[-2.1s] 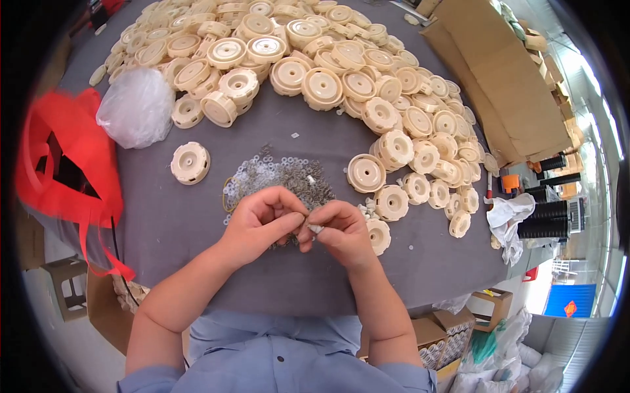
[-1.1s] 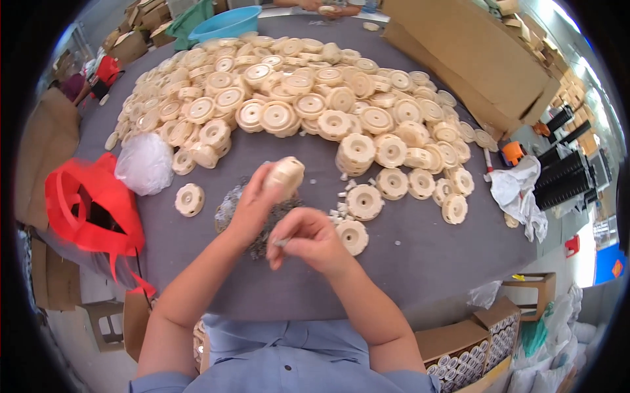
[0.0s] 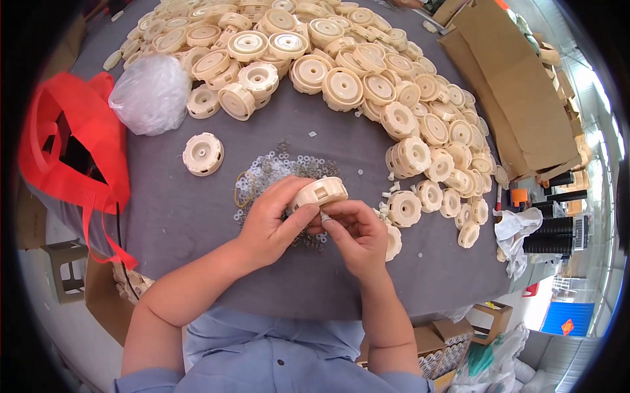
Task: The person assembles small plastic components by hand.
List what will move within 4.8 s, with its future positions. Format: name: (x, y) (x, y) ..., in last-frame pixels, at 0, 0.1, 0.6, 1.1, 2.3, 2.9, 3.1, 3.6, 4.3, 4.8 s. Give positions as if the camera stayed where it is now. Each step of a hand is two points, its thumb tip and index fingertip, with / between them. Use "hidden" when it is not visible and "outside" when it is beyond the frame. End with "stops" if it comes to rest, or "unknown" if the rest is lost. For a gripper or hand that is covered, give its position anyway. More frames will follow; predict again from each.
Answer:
cream plastic wheel: (320, 194) (321, 195) (317, 199) (319, 202) (329, 228) (435, 199) (460, 199) (424, 181) (380, 181) (317, 206)
left hand: (314, 209)/(317, 187) (314, 211)/(317, 189) (303, 200)/(312, 188) (307, 209)/(311, 191) (324, 256)/(331, 210) (304, 201)/(308, 173) (301, 190)/(311, 175) (275, 141)/(279, 134) (240, 156)/(238, 151) (288, 198)/(292, 194)
right hand: (327, 222)/(326, 208) (326, 223)/(325, 209) (322, 228)/(326, 214) (321, 229)/(324, 217) (319, 231)/(331, 210) (431, 205)/(439, 185) (459, 207)/(460, 188) (431, 186)/(426, 166) (380, 180)/(373, 161) (313, 215)/(320, 193)

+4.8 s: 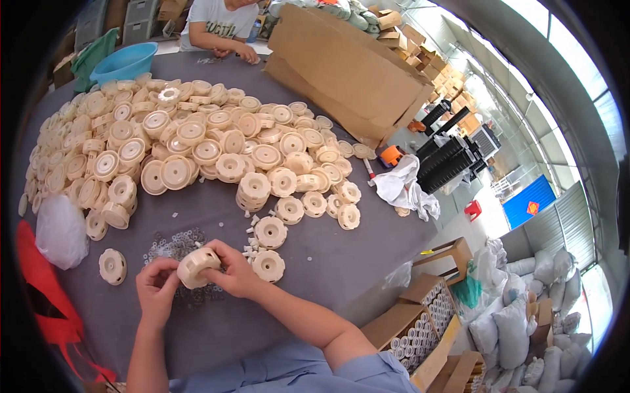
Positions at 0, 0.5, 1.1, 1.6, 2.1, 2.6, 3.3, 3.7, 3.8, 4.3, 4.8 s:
cream plastic wheel: (199, 267) (200, 293) (200, 301) (196, 303) (199, 302) (196, 304) (203, 305) (204, 309) (207, 307) (206, 295) (195, 293)
left hand: (178, 272)/(179, 267) (187, 284)/(186, 277) (190, 296)/(188, 288) (186, 293)/(186, 287) (189, 295)/(190, 287) (185, 297)/(185, 289) (188, 299)/(193, 292) (191, 298)/(195, 292) (194, 298)/(197, 292) (203, 316)/(198, 285) (198, 311)/(188, 281)
right hand: (202, 275)/(198, 256) (206, 295)/(201, 282) (203, 298)/(198, 286) (203, 303)/(197, 292) (207, 301)/(200, 290) (201, 302)/(197, 291) (211, 299)/(203, 292) (212, 299)/(205, 295) (212, 300)/(206, 295) (213, 293)/(207, 282) (203, 291)/(199, 280)

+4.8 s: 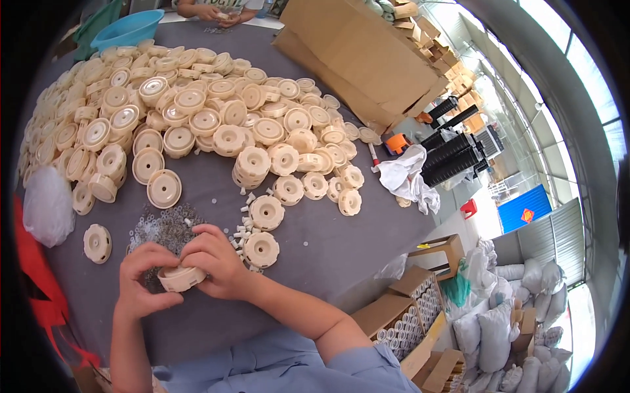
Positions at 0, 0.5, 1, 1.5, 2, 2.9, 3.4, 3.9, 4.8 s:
cream plastic wheel: (181, 277) (181, 273) (186, 276) (183, 286) (179, 282) (181, 272) (184, 264) stops
left hand: (183, 297)/(174, 264) (183, 288)/(172, 263) (166, 267)/(173, 263) (175, 280)/(174, 273) (170, 275)/(167, 271) (172, 279)/(172, 268) (173, 275)/(171, 259) (175, 278)/(175, 258) (183, 283)/(178, 262)

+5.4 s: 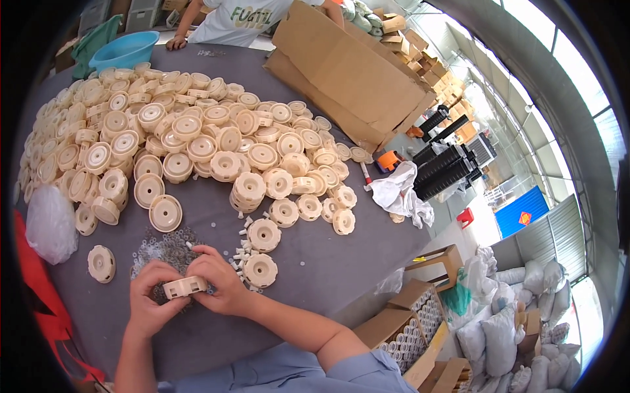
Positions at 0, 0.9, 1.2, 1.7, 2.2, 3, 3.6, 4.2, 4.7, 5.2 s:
cream plastic wheel: (185, 287) (190, 276) (191, 280) (189, 287) (192, 283) (204, 294) (201, 292) (103, 264) (87, 285) (87, 285)
left hand: (187, 301)/(180, 281) (186, 292)/(177, 278) (187, 295)/(178, 276) (186, 296)/(179, 283) (186, 295)/(176, 274) (192, 309)/(191, 310) (195, 302)/(186, 288) (104, 254)/(94, 239) (116, 263)/(105, 242) (190, 287)/(189, 272)
right hand: (192, 291)/(188, 276) (194, 285)/(196, 269) (197, 286)/(196, 273) (194, 289)/(193, 277) (195, 287)/(198, 275) (206, 295)/(212, 289) (205, 289)/(203, 275) (204, 267)/(206, 248) (312, 247)/(313, 239) (283, 241)/(282, 227)

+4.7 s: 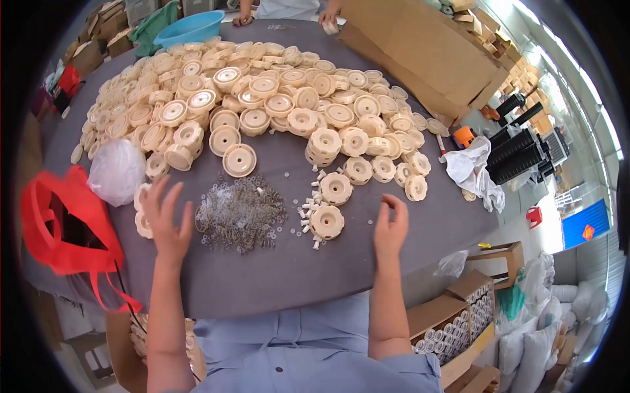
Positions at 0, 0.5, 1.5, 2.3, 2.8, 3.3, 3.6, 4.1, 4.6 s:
small white plastic peg: hidden hidden hidden hidden (284, 176) (303, 167) (303, 161) (275, 181) (265, 187)
left hand: (182, 202)/(174, 181) (253, 228)/(255, 211) (264, 232)/(265, 220) unknown
right hand: (382, 207)/(384, 199) (354, 197)/(355, 183) (290, 135)/(288, 130) (307, 138)/(306, 134) (284, 176)/(277, 168) (306, 165)/(299, 161) (305, 162)/(301, 160) (279, 177)/(272, 174) (269, 185)/(262, 182)

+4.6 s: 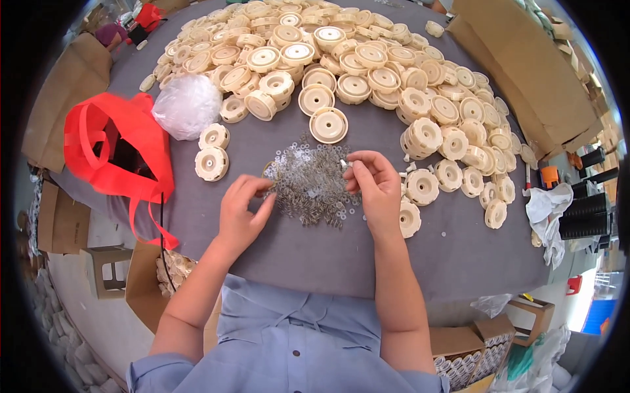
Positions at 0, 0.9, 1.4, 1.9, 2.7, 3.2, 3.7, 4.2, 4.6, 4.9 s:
cream plastic wheel: (328, 125) (328, 125) (328, 125) (328, 125) (334, 137) (333, 160) (334, 162) (330, 163) (333, 170) (338, 179)
small white plastic peg: (350, 164) (337, 183) (334, 185) (391, 162) (358, 162) (342, 173) (337, 174) (336, 175) hidden hidden
small metal spring: hidden (328, 184) (329, 184) (387, 160) (354, 160) (340, 170) (335, 171) hidden hidden hidden
left hand: (274, 197)/(272, 186) (321, 190)/(322, 180) (320, 187)/(322, 179) (301, 161)/(301, 147) (325, 130)/(333, 126) (320, 171)/(329, 150) (319, 175)/(326, 152) (314, 178)/(320, 152) (315, 184)/(323, 157) (320, 199)/(330, 167)
right hand: (355, 163)/(348, 157) (342, 180)/(340, 176) (342, 184)/(335, 175) (394, 167)/(392, 157) (364, 166)/(361, 156) (342, 180)/(345, 169) (339, 179)/(338, 169) (336, 182)/(342, 169) (334, 180)/(345, 155) (336, 188)/(347, 168)

